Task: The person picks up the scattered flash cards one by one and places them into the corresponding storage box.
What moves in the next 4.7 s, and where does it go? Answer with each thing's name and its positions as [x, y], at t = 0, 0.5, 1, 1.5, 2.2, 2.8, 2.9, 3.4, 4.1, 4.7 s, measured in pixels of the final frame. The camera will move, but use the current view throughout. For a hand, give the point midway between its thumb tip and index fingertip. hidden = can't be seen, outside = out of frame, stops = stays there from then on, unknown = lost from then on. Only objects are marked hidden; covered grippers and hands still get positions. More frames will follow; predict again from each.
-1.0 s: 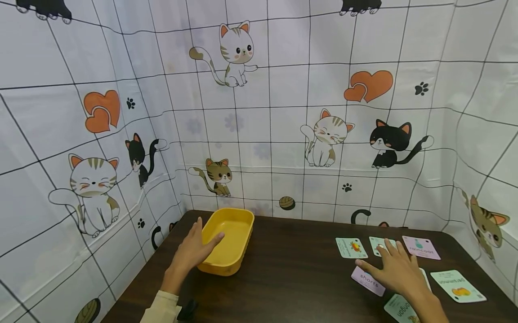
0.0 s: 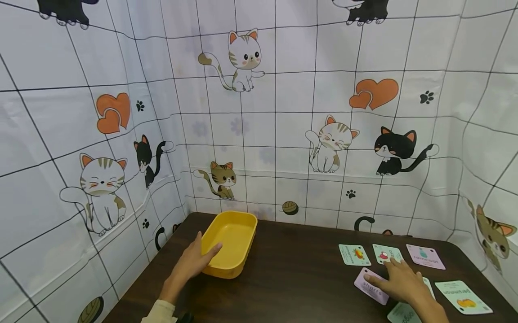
left hand: [211, 237] [211, 241] [211, 244] stops
right hand: [377, 270] [378, 274] [381, 276] [380, 278] [382, 278] [380, 279] [381, 280] [382, 282] [383, 272] [380, 265]

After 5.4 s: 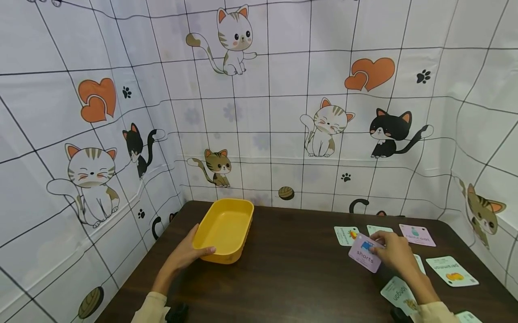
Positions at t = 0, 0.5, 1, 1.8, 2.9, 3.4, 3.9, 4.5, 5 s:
purple shorts flash card: [366, 253] [363, 251] [355, 248] [334, 239] [308, 229] [291, 224] [275, 222] [258, 224] [248, 226]
right hand: [374, 244] [371, 243] [363, 239] [342, 232] [316, 223] [300, 219] [284, 216] [266, 218] [255, 220]

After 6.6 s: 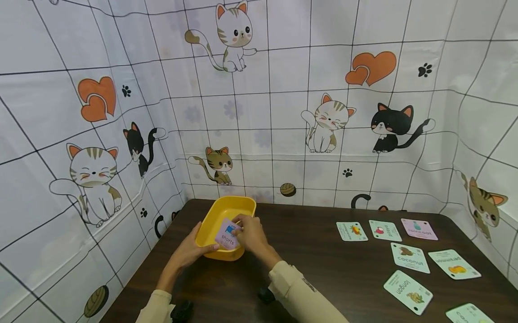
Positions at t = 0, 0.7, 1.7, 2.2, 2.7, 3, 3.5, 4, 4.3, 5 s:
right hand: [234, 228] [234, 224] [265, 219] [276, 219] [289, 218] [297, 218] [308, 217] [319, 221] [326, 222] [343, 224]

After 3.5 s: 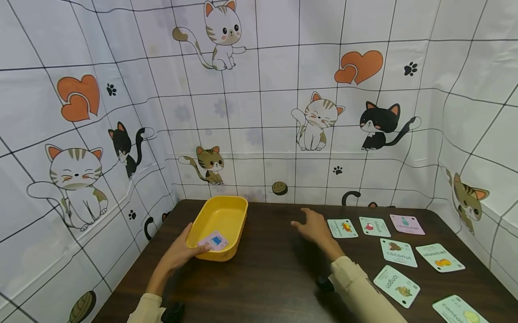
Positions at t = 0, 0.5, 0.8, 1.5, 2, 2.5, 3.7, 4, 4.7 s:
green flash card with orange picture: [342, 228] [342, 228] [342, 228] [342, 228] [342, 228] [341, 228] [343, 226] [341, 224] [331, 219]
right hand: [299, 216] [311, 219] [317, 220] [334, 222] [345, 226] [349, 232] [351, 227] [352, 220] [339, 213]

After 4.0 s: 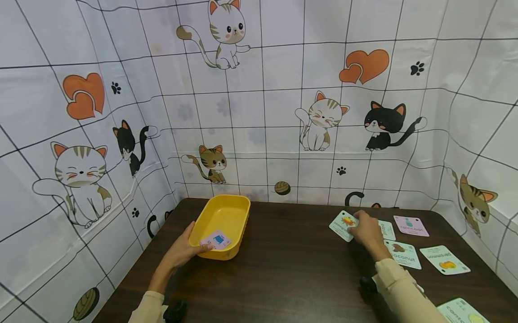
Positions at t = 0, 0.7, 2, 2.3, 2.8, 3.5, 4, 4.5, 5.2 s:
green flash card with orange picture: [345, 225] [335, 220] [308, 214] [304, 214] [298, 213] [283, 212] [270, 211] [260, 214] [245, 218]
right hand: [355, 221] [343, 214] [317, 207] [314, 207] [307, 208] [292, 205] [279, 204] [269, 208] [253, 210]

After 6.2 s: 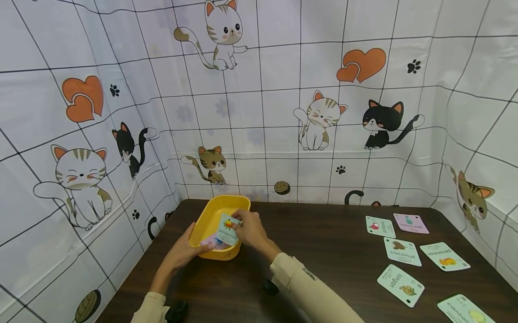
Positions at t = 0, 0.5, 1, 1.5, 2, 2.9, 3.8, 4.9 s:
green flash card with orange picture: [229, 229] [227, 231] [226, 233] [225, 236] [225, 240] stops
right hand: [234, 222] [232, 223] [230, 225] [228, 226] [232, 221] [253, 216] [273, 216] [299, 212]

